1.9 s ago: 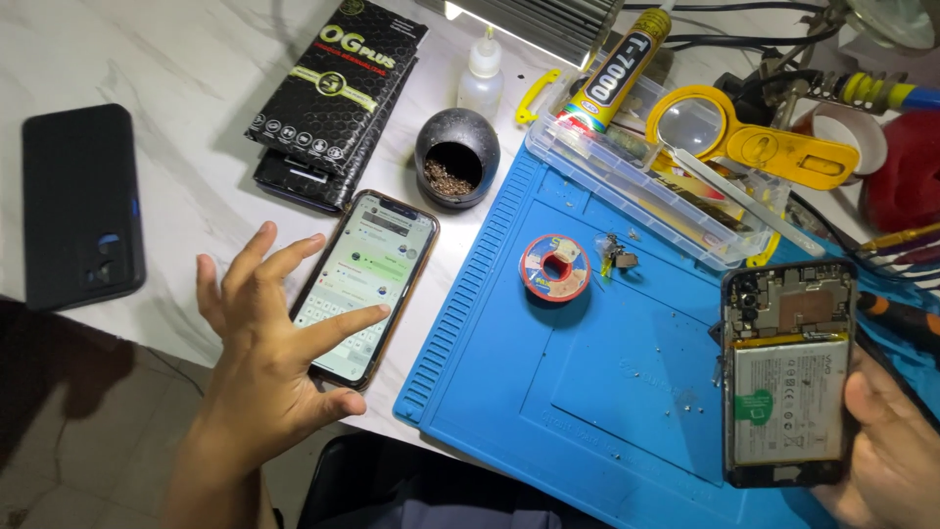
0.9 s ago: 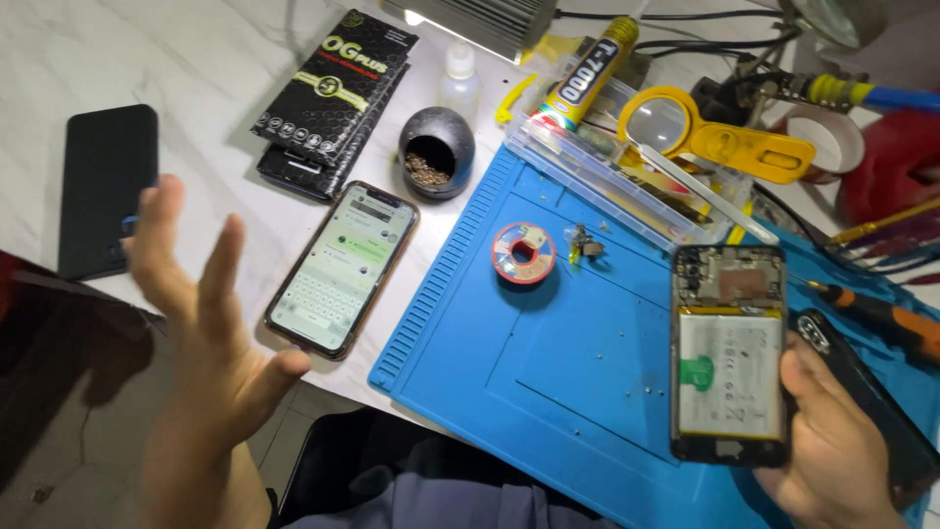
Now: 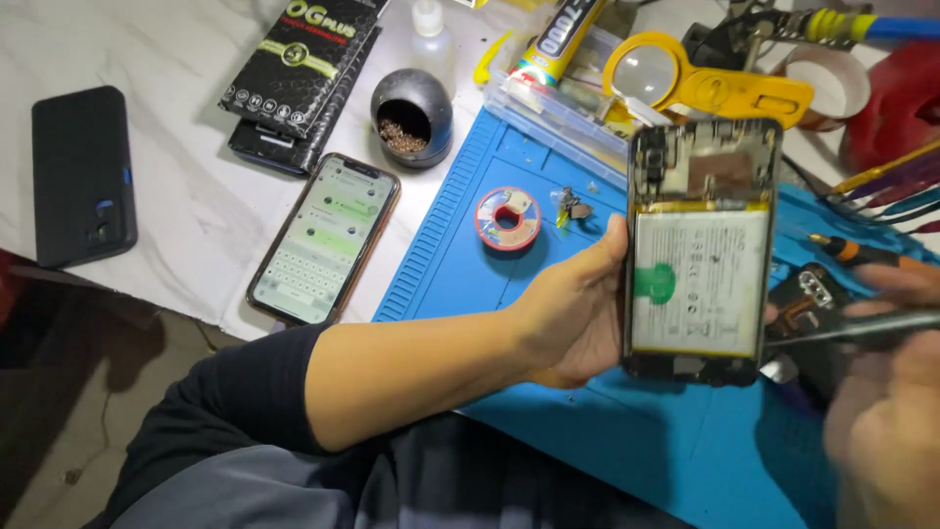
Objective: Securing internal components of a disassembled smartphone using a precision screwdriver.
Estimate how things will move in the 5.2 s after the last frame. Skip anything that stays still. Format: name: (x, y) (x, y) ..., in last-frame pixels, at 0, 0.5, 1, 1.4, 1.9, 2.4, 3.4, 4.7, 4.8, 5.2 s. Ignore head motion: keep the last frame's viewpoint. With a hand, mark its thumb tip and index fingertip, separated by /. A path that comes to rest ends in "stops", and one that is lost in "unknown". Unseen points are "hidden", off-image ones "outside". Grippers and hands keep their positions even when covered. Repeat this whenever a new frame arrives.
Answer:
opened smartphone with exposed battery: (699, 253) (620, 193) (629, 206) (624, 208) (668, 250) (671, 257) (717, 263) (716, 277) stops
gray metal precision screwdriver: (867, 329) (835, 349) (761, 344) (745, 335) (862, 338) (826, 325) (849, 333) (840, 337) (845, 338) (838, 379)
left hand: (622, 216)/(710, 236) (546, 172)/(658, 141) (550, 174)/(676, 155) (552, 177)/(664, 155) (640, 229)/(706, 237) (690, 342)/(674, 233) (709, 371)/(694, 270) (705, 373)/(691, 278) (705, 376)/(695, 282) (687, 374)/(684, 272)
right hand: (910, 323)/(880, 282) (777, 360)/(857, 295) (726, 360)/(811, 340) (703, 347)/(784, 304) (851, 349)/outside (820, 336)/(906, 276) (817, 345)/outside (811, 349)/(930, 300) (810, 351)/(932, 301) (786, 384)/(937, 388)

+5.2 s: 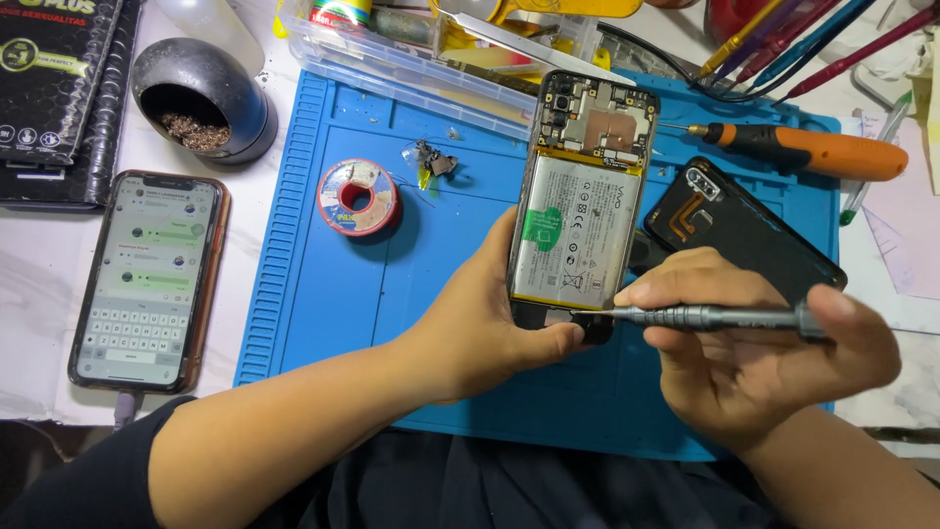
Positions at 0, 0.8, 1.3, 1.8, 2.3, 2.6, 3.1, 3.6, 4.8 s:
opened smartphone with exposed battery: (583, 207) (582, 204) (586, 206) (574, 196) (584, 202) (578, 191) (481, 121) (472, 128) (536, 157)
gray metal precision screwdriver: (702, 317) (657, 354) (644, 357) (637, 380) (629, 350) (626, 361) (645, 309) (591, 311) (727, 251)
left hand: (575, 331)/(558, 213) (567, 320)/(557, 217) (568, 326)/(555, 218) (563, 314)/(552, 213) (563, 323)/(556, 215) (557, 310)/(555, 206) (534, 245)/(474, 136) (530, 249)/(473, 144) (563, 298)/(536, 176)
right hand: (660, 328)/(793, 316) (619, 363)/(713, 379) (618, 380)/(703, 394) (645, 423)/(646, 415) (600, 365)/(612, 327) (638, 391)/(598, 326) (602, 321)/(701, 292) (557, 335)/(603, 274) (700, 266)/(806, 192)

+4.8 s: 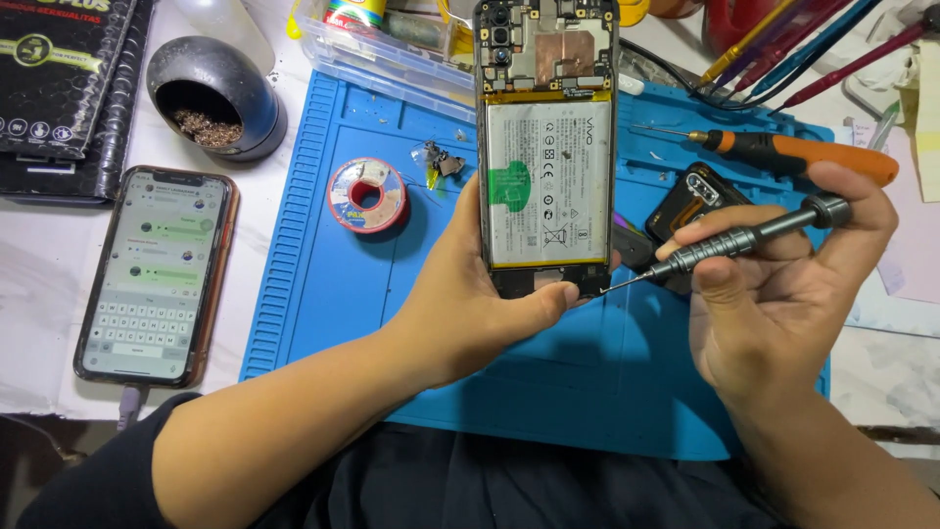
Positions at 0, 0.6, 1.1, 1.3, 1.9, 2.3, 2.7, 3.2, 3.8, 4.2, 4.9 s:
opened smartphone with exposed battery: (546, 153) (540, 153) (543, 152) (543, 153) (542, 155) (544, 157) (544, 159) (543, 158) (554, 152) (546, 151) (527, 149)
gray metal precision screwdriver: (728, 245) (736, 251) (741, 257) (740, 261) (706, 309) (705, 310) (693, 322) (668, 329) (668, 318) (682, 319) (671, 314)
left hand: (572, 289)/(545, 172) (567, 285)/(533, 168) (563, 284)/(539, 175) (564, 286)/(538, 172) (556, 281)/(527, 168) (562, 283)/(532, 174) (559, 282)/(528, 177) (555, 277)/(527, 172) (555, 278)/(526, 166) (554, 273)/(527, 168) (546, 260)/(522, 178)
right hand: (703, 260)/(804, 189) (702, 260)/(819, 189) (699, 262)/(840, 204) (694, 268)/(839, 210) (648, 312)/(805, 306) (657, 317)/(789, 309) (651, 332)/(762, 320) (624, 336)/(711, 360) (640, 329)/(677, 329) (651, 329)/(731, 334) (651, 312)/(650, 276)

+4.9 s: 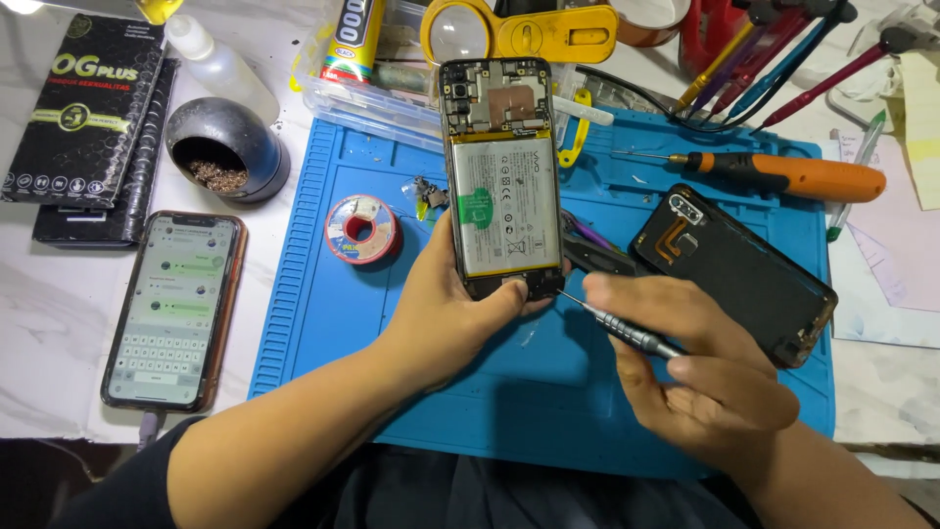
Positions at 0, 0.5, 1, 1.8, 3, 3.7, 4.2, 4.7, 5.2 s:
opened smartphone with exposed battery: (502, 182) (506, 182) (536, 188) (469, 166) (529, 199) (528, 201) (533, 206) stops
gray metal precision screwdriver: (634, 335) (633, 342) (635, 353) (598, 325) (672, 289) (665, 304) (663, 325) (672, 311) (675, 302)
left hand: (524, 285)/(501, 208) (522, 290)/(501, 209) (524, 304)/(512, 207) (505, 272)/(475, 193) (536, 308)/(519, 211) (540, 317)/(520, 219) (536, 321)/(527, 230) (544, 326)/(525, 230) (550, 333)/(524, 222)
right hand: (618, 333)/(612, 299) (606, 334)/(660, 349) (594, 344)/(596, 322) (563, 344)/(614, 305) (637, 293)/(734, 262) (616, 317)/(728, 286) (609, 335)/(727, 319) (628, 323)/(736, 295) (638, 313)/(740, 280)

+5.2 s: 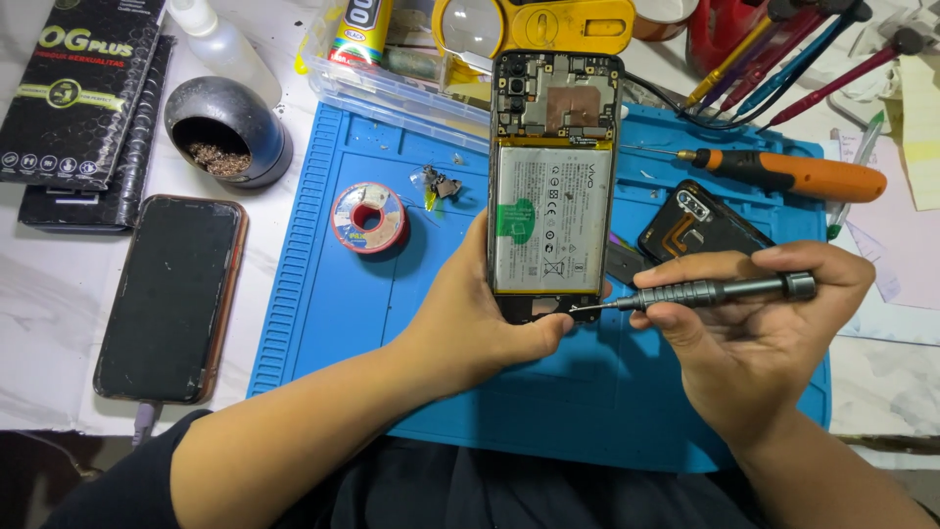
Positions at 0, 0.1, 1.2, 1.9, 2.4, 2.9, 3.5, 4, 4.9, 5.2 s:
gray metal precision screwdriver: (696, 294) (697, 297) (708, 307) (713, 307) (714, 308) (712, 310) (714, 306) (713, 308) (709, 299) (711, 300)
left hand: (567, 324)/(539, 212) (572, 319)/(548, 217) (572, 329)/(553, 233) (576, 329)/(553, 223) (570, 329)/(547, 217) (571, 328)/(544, 214) (572, 329)/(551, 217) (573, 327)/(546, 221) (571, 308)/(545, 213) (568, 303)/(542, 208)
right hand: (658, 304)/(764, 272) (654, 305)/(762, 272) (660, 320)/(775, 287) (666, 317)/(783, 288) (663, 318)/(783, 292) (668, 320)/(782, 292) (671, 314)/(789, 293) (671, 314)/(794, 296) (668, 302)/(785, 279) (673, 303)/(787, 280)

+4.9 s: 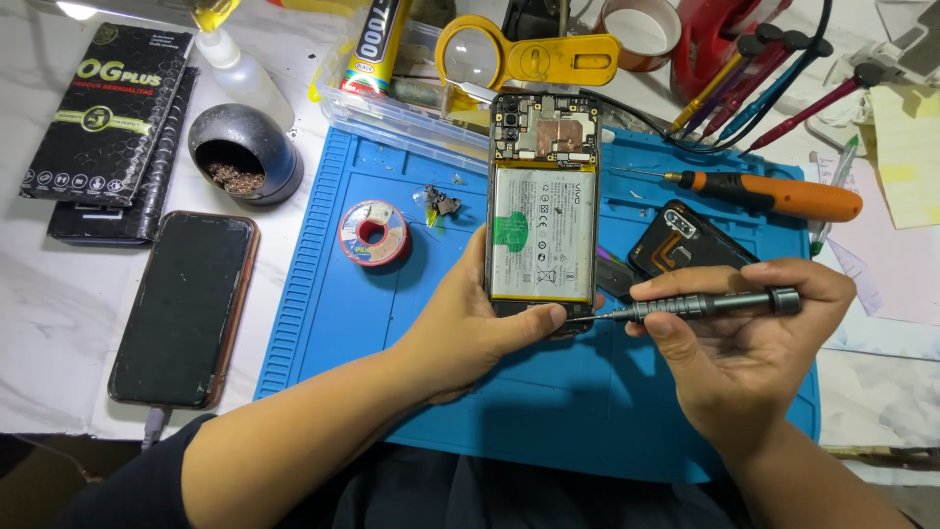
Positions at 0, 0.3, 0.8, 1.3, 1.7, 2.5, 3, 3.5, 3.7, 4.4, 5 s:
gray metal precision screwdriver: (687, 306) (689, 306) (688, 304) (680, 304) (681, 309) (692, 313) (680, 315) (683, 320) stops
right hand: (651, 309)/(754, 286) (655, 309)/(756, 287) (653, 305)/(756, 282) (646, 311)/(744, 286) (646, 316)/(741, 292) (654, 316)/(757, 298) (637, 324)/(742, 303) (639, 327)/(748, 309) (638, 327)/(744, 302) (636, 329)/(748, 310) (630, 331)/(746, 316)

